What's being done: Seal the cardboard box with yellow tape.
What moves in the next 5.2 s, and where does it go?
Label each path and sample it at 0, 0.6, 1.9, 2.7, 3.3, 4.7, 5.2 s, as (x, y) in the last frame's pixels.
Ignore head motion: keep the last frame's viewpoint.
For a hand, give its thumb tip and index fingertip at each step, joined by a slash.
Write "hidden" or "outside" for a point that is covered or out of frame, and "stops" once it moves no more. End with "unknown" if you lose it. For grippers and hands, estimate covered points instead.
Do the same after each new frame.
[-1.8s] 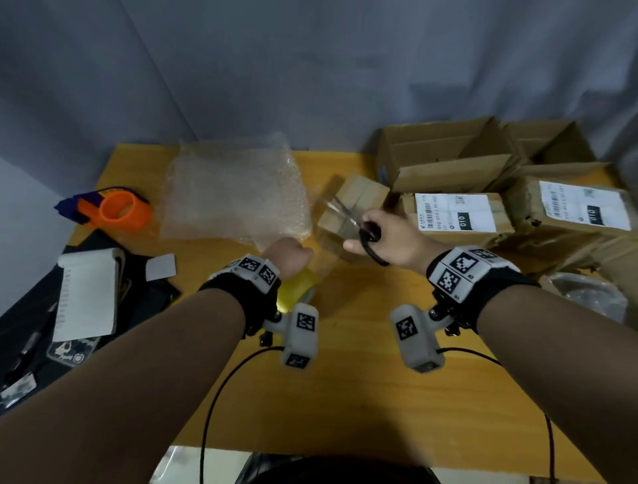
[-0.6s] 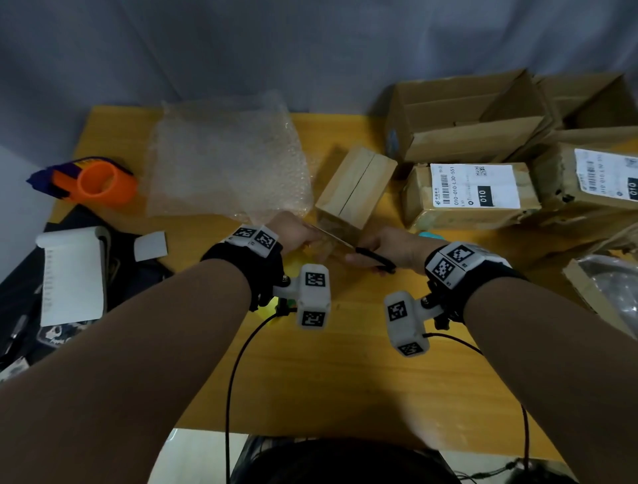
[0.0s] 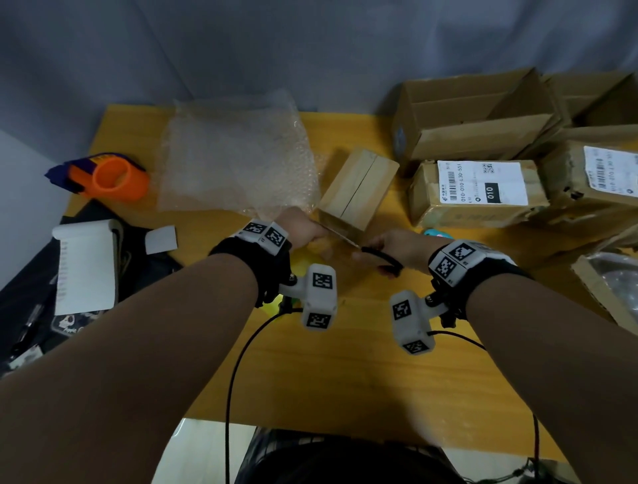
yellow tape roll: (281, 291) (293, 272) (294, 273) (294, 279) (300, 281) (291, 297) (259, 319)
left hand: (328, 232)/(318, 238) (317, 238)/(312, 244) (304, 222)/(303, 224) (298, 231)/(299, 244) (314, 251)/(281, 230) (308, 290)/(304, 222) (278, 349)/(287, 278)
right hand: (347, 254)/(363, 265) (351, 275)/(367, 253) (329, 204)/(331, 169) (314, 237)/(307, 230) (326, 235)/(329, 240) (321, 243)/(322, 246) (362, 304)/(370, 315)

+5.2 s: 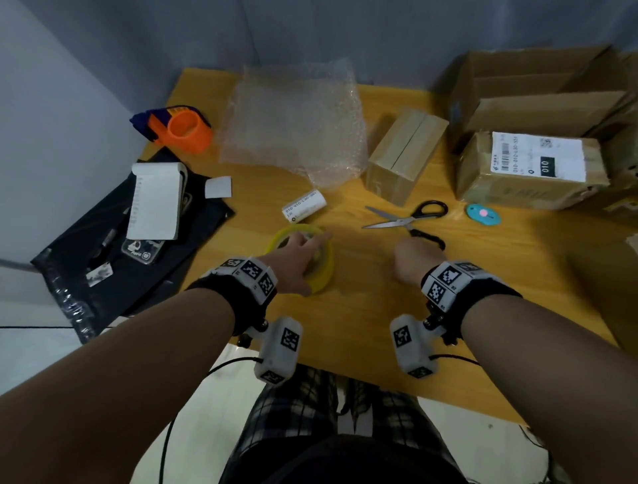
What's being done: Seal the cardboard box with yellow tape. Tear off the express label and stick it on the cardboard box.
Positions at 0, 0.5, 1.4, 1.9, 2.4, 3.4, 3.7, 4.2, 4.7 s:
white express label: (304, 207) (306, 200) (338, 169) (376, 93) (418, 109) (350, 157) (370, 80) (421, 108) (436, 111)
white express label: hidden hidden hidden hidden (367, 118) (312, 207) stops
left hand: (314, 291)/(329, 229) (306, 203)/(290, 202) (348, 203)/(353, 189) (379, 91)/(372, 92) (381, 102)/(371, 86) (353, 152)/(355, 158) (369, 113)/(364, 122) (421, 88)/(431, 92) (436, 85)/(445, 92)
right hand: (398, 265)/(405, 274) (374, 237)/(373, 246) (346, 181)/(355, 188) (391, 111)/(409, 126) (423, 107)/(417, 108) (364, 174)/(373, 124) (394, 116)/(407, 96) (434, 92)/(426, 80) (449, 92)/(437, 87)

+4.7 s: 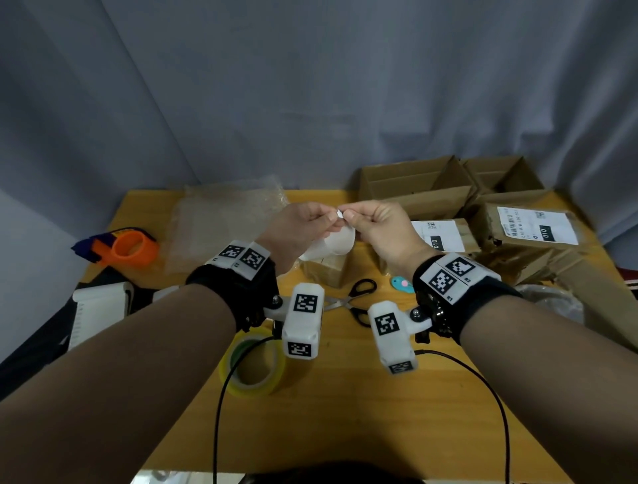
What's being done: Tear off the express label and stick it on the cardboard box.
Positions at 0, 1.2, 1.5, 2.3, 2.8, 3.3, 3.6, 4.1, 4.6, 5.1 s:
white express label: (333, 239) (325, 231) (325, 243) (341, 206) (351, 219) (352, 218) (321, 253) (346, 251) (341, 260) (337, 249)
white label backing paper: hidden hidden hidden (310, 212) (281, 235) (245, 264) hidden hidden hidden hidden
left hand: (334, 211)/(343, 213) (328, 210)/(324, 222) (334, 217)/(330, 227) (293, 204)/(299, 215) (243, 234)/(248, 247) (236, 266)/(236, 269) (255, 275)/(247, 269) (339, 263)/(346, 244) (334, 245)/(327, 250) (321, 253)/(315, 254)
right hand: (345, 214)/(337, 210) (340, 204)/(327, 208) (326, 210)/(324, 213) (360, 194)/(352, 200) (391, 202)/(383, 205) (365, 218)/(364, 222) (338, 246)/(335, 244) (361, 235)/(355, 233) (354, 239)/(363, 254) (348, 226)/(349, 228)

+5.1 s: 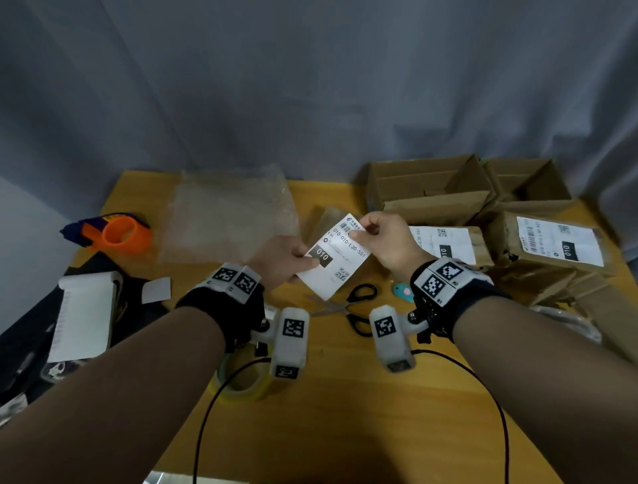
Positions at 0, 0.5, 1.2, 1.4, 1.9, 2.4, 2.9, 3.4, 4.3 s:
small narrow cardboard box: (329, 230) (329, 230) (329, 230) (329, 230) (329, 230) (329, 230) (329, 230) (329, 230) (326, 253)
left hand: (318, 259)/(311, 259) (316, 246)/(316, 250) (311, 246)/(304, 250) stops
right hand: (349, 231)/(351, 233) (344, 220)/(347, 226) (348, 227)/(354, 206) (349, 227)/(352, 206) (350, 227)/(354, 207) (351, 226)/(353, 208) (361, 218)/(365, 207) (323, 260)/(323, 228) (306, 295)/(311, 240)

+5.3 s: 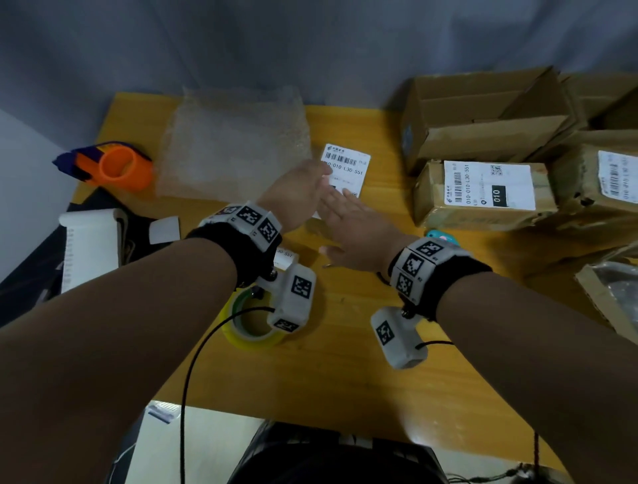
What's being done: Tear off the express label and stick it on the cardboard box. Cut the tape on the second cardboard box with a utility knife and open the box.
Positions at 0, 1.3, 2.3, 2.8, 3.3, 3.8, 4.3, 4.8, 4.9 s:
small narrow cardboard box: (339, 192) (340, 197) (336, 125) stops
white express label: (342, 178) (342, 191) (336, 115) (339, 107) stops
small teal utility knife: (442, 237) (442, 237) (442, 237) (442, 237) (433, 242) (433, 251) (509, 187) (499, 180) (484, 184)
taped cardboard box with label: (483, 195) (483, 195) (483, 195) (483, 195) (483, 195) (483, 195) (470, 189) (435, 187) (420, 196)
left hand: (329, 175)/(330, 168) (348, 221)/(351, 176) (321, 141)/(345, 101) (346, 135)/(345, 104) (362, 232)/(361, 214) (381, 236)/(380, 215) (461, 220)/(464, 151) (409, 210)/(410, 152) (389, 216)/(393, 160)
right hand: (320, 246)/(316, 193) (364, 190)/(363, 155) (389, 149)/(378, 139) (414, 151)/(401, 137) (442, 241)/(433, 233) (441, 262)/(430, 244) (512, 185)/(515, 168) (504, 184)/(497, 166) (489, 186)/(479, 167)

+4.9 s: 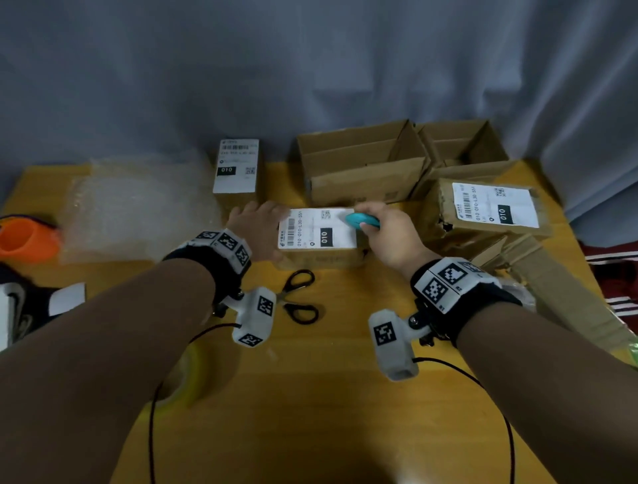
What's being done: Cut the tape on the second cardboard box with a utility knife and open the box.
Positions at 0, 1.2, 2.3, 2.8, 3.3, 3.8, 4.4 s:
small teal utility knife: (362, 221) (234, 262) (278, 259) (310, 260) (310, 254) (325, 252) (360, 242)
taped cardboard box with label: (319, 236) (285, 275) (289, 285) (293, 283) (280, 270) (284, 265) (283, 259)
left hand: (288, 257)/(288, 206) (239, 300)/(229, 245) (261, 302)/(264, 263) (260, 303)/(267, 246) (261, 290)/(264, 232) (279, 285)/(290, 230) (283, 273)/(284, 222)
right hand: (364, 222)/(356, 206) (236, 264)/(232, 253) (277, 262)/(266, 255) (310, 263)/(299, 256) (311, 257)/(302, 255) (323, 254)/(311, 246) (355, 240)/(360, 234)

